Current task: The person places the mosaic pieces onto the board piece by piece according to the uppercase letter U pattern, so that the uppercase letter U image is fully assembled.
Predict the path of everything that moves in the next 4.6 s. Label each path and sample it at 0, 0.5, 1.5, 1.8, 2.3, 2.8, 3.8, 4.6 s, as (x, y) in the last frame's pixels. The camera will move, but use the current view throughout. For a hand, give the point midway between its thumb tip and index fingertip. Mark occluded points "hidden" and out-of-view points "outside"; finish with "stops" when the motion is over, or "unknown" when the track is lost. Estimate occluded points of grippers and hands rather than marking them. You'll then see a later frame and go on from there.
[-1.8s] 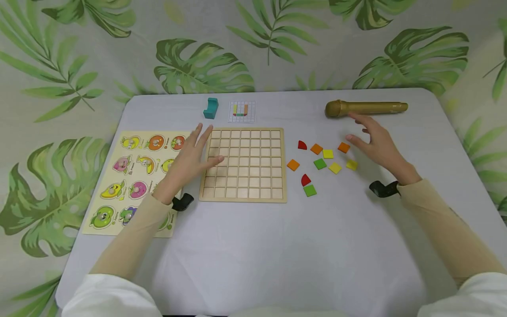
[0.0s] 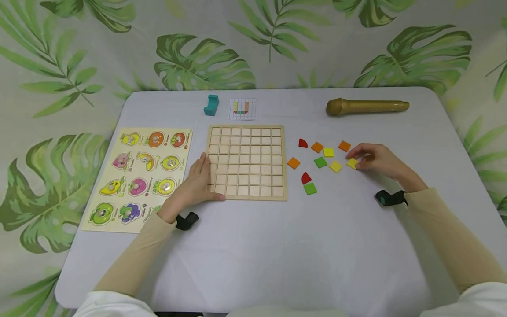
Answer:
yellow square tile: (352, 163) (353, 164) (273, 133) (246, 134) (229, 138) (225, 140) stops
right hand: (353, 161) (354, 160) (275, 129) (250, 130) (233, 134) (230, 137) (281, 128) (338, 142)

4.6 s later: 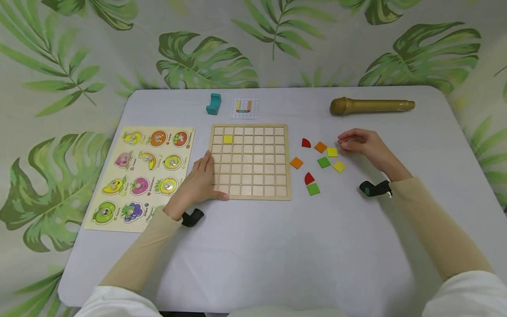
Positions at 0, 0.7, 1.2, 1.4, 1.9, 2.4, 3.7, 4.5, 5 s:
yellow square tile: (332, 151) (332, 152) (334, 152) (331, 149) (297, 140) (250, 140) (227, 149) stops
right hand: (342, 142) (335, 150) (337, 150) (335, 145) (300, 137) (254, 136) (233, 145) (315, 135) (345, 144)

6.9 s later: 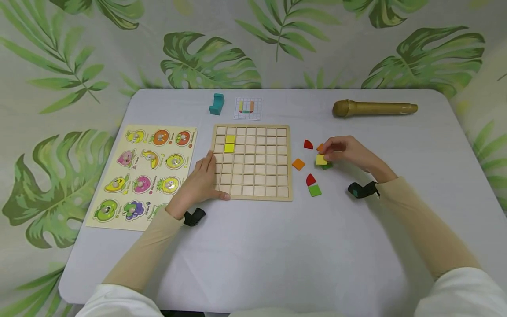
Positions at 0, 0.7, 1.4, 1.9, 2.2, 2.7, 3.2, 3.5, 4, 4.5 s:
yellow square tile: (321, 159) (252, 152) (230, 157) stops
right hand: (324, 155) (257, 148) (236, 153) (234, 154) (248, 145) (291, 133) (314, 136) (313, 140) (309, 143) (304, 141)

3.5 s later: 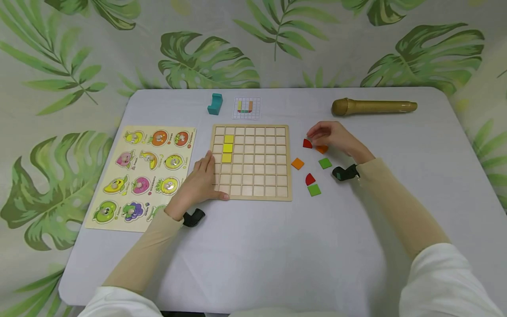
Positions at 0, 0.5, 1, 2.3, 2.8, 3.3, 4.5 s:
red quarter-circle tile: (307, 144) (306, 143) (305, 143) (245, 165) (233, 169) (229, 169) (226, 167)
right hand: (312, 139) (308, 142) (303, 141) (244, 163) (235, 165) stops

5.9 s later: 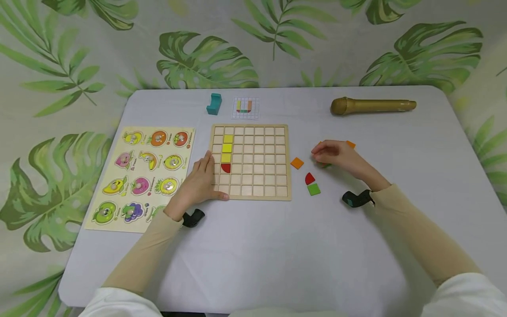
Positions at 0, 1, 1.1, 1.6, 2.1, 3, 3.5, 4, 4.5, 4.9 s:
green square tile: (324, 165) (325, 162) (327, 162) (316, 161) (290, 163) (242, 168) (237, 170) stops
right hand: (316, 156) (328, 161) (329, 161) (319, 158) (293, 159) (247, 165) (242, 167) (242, 167) (259, 158) (292, 155)

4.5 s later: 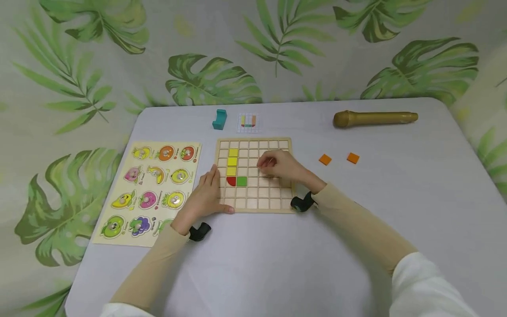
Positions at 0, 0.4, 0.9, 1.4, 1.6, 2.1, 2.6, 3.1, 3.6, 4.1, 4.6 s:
green square tile: (319, 200) (319, 200) (319, 200) (319, 200) (319, 200) (318, 202) (320, 201) (309, 191) (280, 183) (259, 181) (253, 181)
right hand: (263, 169) (296, 166) (321, 169) (326, 180) (327, 188) (322, 198) (323, 198) (312, 187) (283, 179) (261, 176) (256, 177)

